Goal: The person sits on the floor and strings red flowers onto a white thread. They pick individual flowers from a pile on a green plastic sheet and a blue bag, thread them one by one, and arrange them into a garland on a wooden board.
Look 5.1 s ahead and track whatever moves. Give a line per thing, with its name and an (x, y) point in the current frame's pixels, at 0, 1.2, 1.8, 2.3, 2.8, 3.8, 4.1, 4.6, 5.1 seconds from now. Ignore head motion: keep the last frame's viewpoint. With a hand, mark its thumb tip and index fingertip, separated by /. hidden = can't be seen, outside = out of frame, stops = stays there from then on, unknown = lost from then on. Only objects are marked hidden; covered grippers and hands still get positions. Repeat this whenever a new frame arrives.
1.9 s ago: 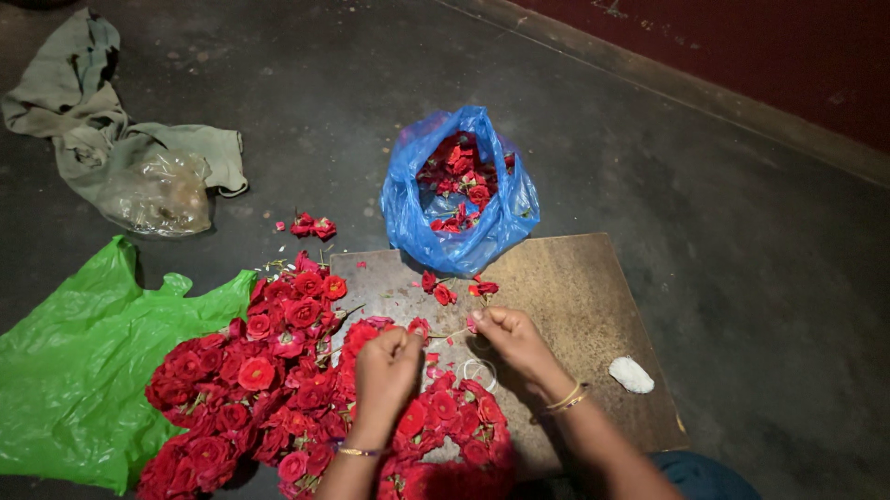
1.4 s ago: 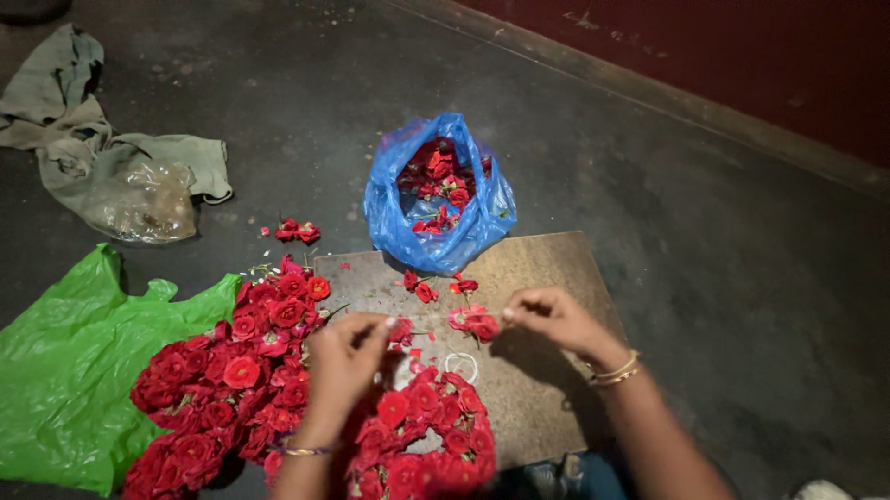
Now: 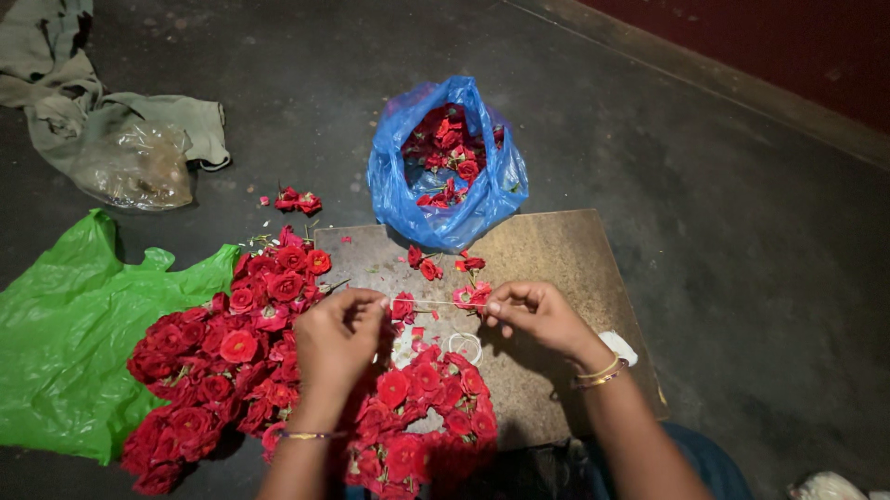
white thread: (442, 304) (459, 318) (461, 331) (463, 331) (458, 340) (475, 330) (475, 324) (476, 331) (474, 290)
left hand: (380, 302)/(378, 298) (367, 314)/(363, 270) (451, 328)/(451, 327) (445, 326)/(445, 328) (429, 312)/(428, 310) (461, 337)/(464, 336) (459, 338)/(463, 340) (445, 325)/(451, 323) (404, 306)/(408, 303)
right hand: (492, 308)/(487, 311) (480, 306)/(479, 303) (472, 322)/(469, 310) (482, 308)/(478, 301) (477, 343)/(475, 335) (487, 319)/(483, 321) (488, 311)/(486, 315) (491, 306)/(486, 312) (545, 269)/(539, 266)

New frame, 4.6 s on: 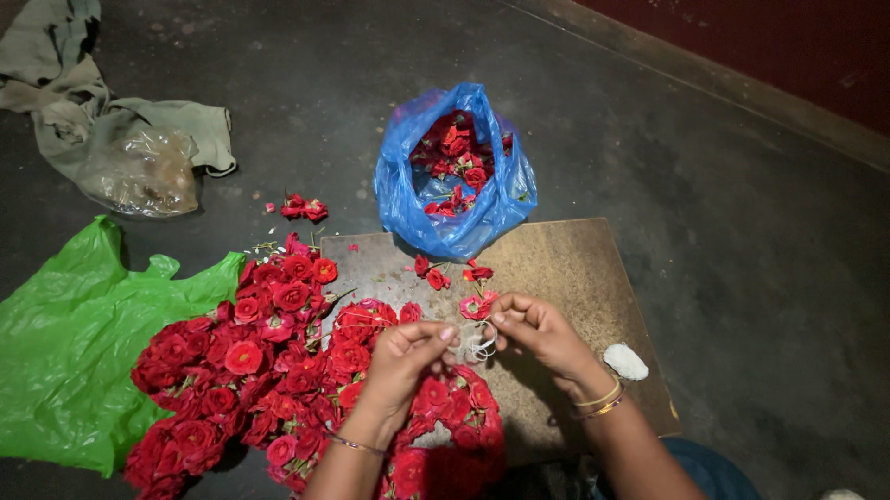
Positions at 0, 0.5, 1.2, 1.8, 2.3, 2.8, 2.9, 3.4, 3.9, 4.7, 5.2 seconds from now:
white thread: (480, 342) (478, 299) (548, 278) (571, 258) (582, 254) (571, 273) (549, 280) (483, 329) (458, 332) (462, 334) (448, 314)
left hand: (448, 335)/(454, 334) (406, 315)/(411, 312) (373, 305)/(374, 298) (368, 303)/(368, 296) (351, 301)/(350, 294) (424, 341)/(427, 317) (441, 367)/(457, 321) (466, 347)/(468, 319) (446, 333)/(442, 332) (423, 324)/(422, 344) (391, 324)/(411, 303)
right hand: (495, 316)/(490, 322) (550, 279)/(544, 276) (673, 252)/(680, 230) (727, 244)/(672, 217) (751, 267)/(682, 205) (724, 295)/(629, 212) (700, 298)/(602, 216) (613, 311)/(506, 246) (603, 292)/(504, 245) (592, 252)/(566, 246) (514, 307)/(529, 254)

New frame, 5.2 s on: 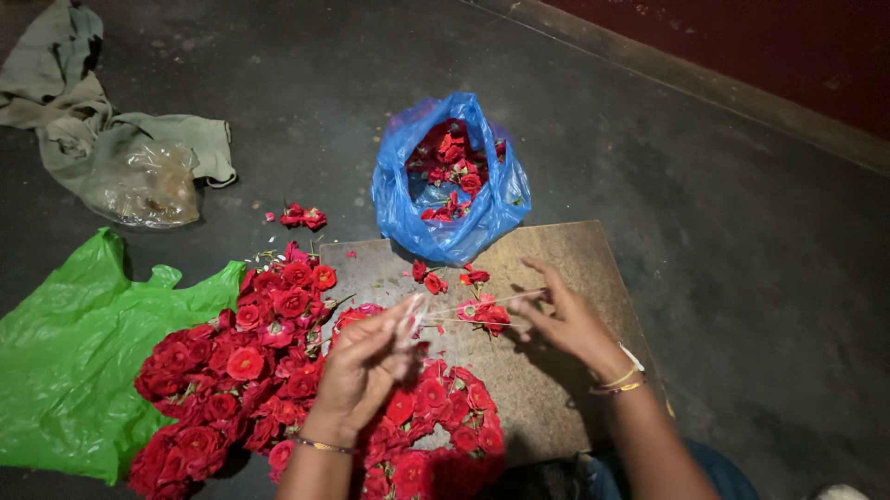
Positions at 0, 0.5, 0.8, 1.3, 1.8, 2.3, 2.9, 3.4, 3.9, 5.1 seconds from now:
white thread: (445, 317) (434, 323) (400, 322) (444, 335) (445, 338) (447, 343) (420, 335) (432, 338) (438, 338) (406, 342)
left hand: (389, 327)/(408, 307) (369, 312)/(385, 308) (387, 317)/(402, 307) (429, 331)/(442, 322) (431, 333)/(448, 325) (427, 331)/(435, 334) (397, 321)/(421, 320) (410, 324)/(433, 320) (409, 324)/(437, 318) (375, 314)/(387, 314)
right hand: (511, 308)/(524, 257) (519, 319)/(530, 261) (532, 287)/(531, 272) (454, 349)/(450, 340) (471, 325)/(465, 326) (467, 339)/(464, 337) (497, 309)/(492, 310) (450, 346)/(443, 339) (456, 335)/(454, 339) (496, 310)/(503, 310)

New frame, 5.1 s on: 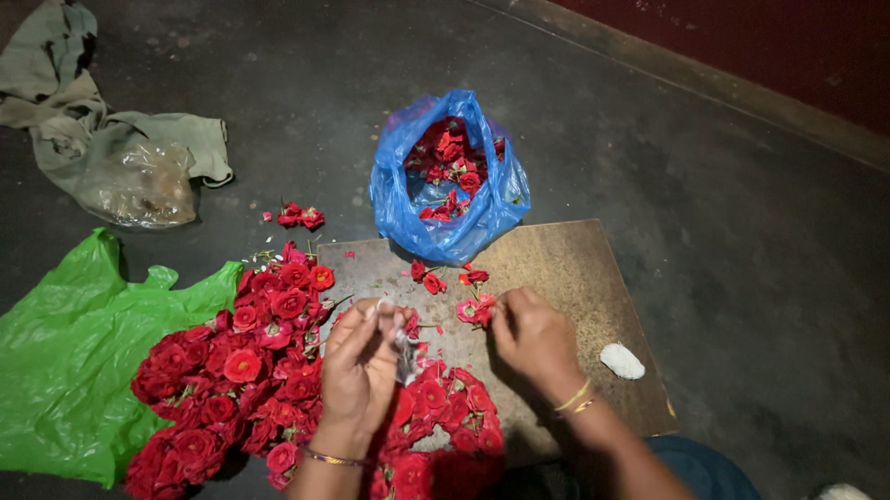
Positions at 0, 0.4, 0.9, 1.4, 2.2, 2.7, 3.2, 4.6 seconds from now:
white thread: (403, 340) (443, 336) (425, 335) (433, 329) (422, 318) (423, 325) (433, 332) (479, 304)
left hand: (372, 313)/(384, 313) (427, 326)/(447, 301) (407, 324)/(412, 318) (412, 328)/(426, 283) (400, 317)/(379, 278) (393, 312)/(395, 302) (391, 312)/(392, 292) (431, 324)/(431, 301)
right hand: (494, 309)/(501, 308) (462, 329)/(449, 324) (480, 323)/(482, 330) (438, 350)/(453, 330) (478, 337)/(472, 342) (490, 355)/(487, 365) (506, 341)/(508, 355) (538, 291)/(518, 241)

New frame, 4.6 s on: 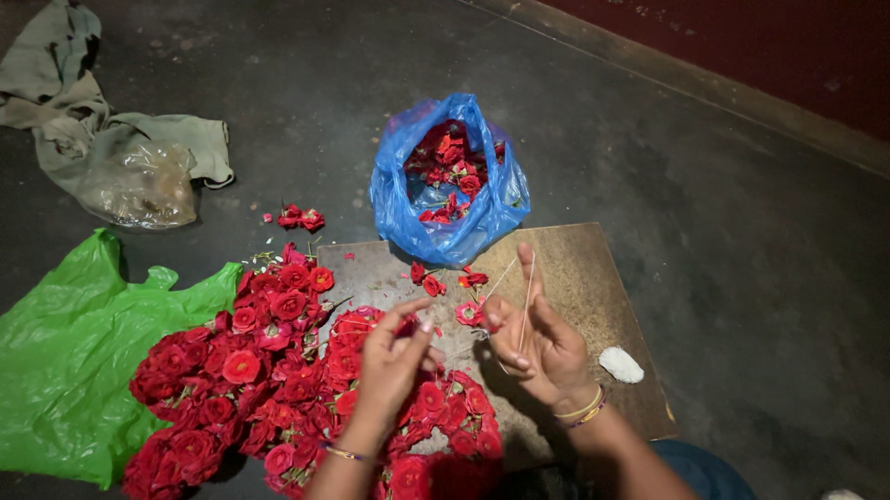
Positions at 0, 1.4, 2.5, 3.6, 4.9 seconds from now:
white thread: (480, 308) (487, 338) (465, 317) (453, 338) (451, 342)
left hand: (432, 328)/(431, 305) (409, 334)/(411, 325) (419, 337)/(420, 342) (440, 338)/(439, 337) (444, 342)/(440, 332)
right hand: (540, 296)/(519, 246) (561, 281)/(548, 240) (532, 285)/(552, 263) (465, 343)/(470, 340) (461, 343)/(463, 338)

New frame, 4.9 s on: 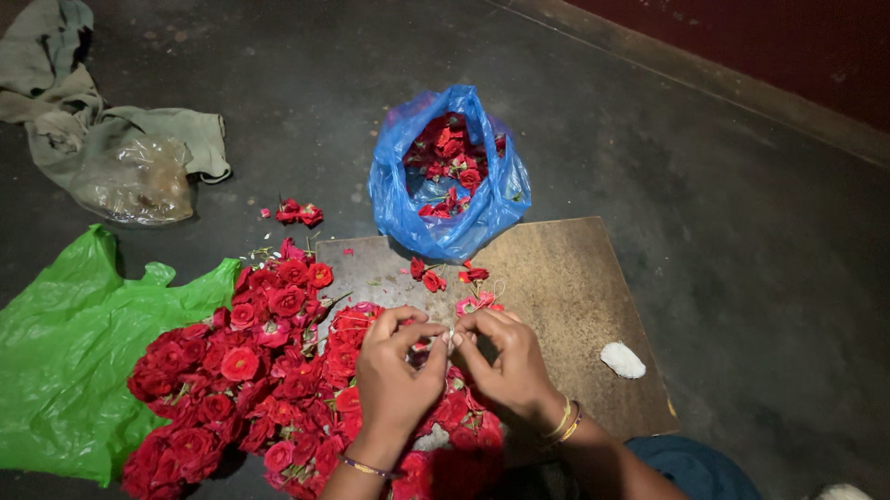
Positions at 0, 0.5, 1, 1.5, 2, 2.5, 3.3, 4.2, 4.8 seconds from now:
white thread: (449, 337) (449, 336) (441, 319) (479, 275) (487, 303) (519, 284) (463, 317) (513, 303) (475, 335)
left hand: (442, 338)/(438, 327) (445, 344)/(437, 336) (397, 325)/(389, 326) (300, 309)/(293, 313) (236, 310)/(229, 315) (432, 326)/(438, 292) (408, 311)/(413, 317) (272, 300)/(210, 279) (456, 348)/(461, 327)
right hand: (459, 338)/(462, 333) (458, 340)/(460, 335) (488, 313)/(486, 317) (648, 244)/(647, 247) (730, 253)/(728, 256) (536, 284)/(531, 277) (501, 303)/(496, 306) (558, 263)/(551, 262) (494, 300)/(474, 308)

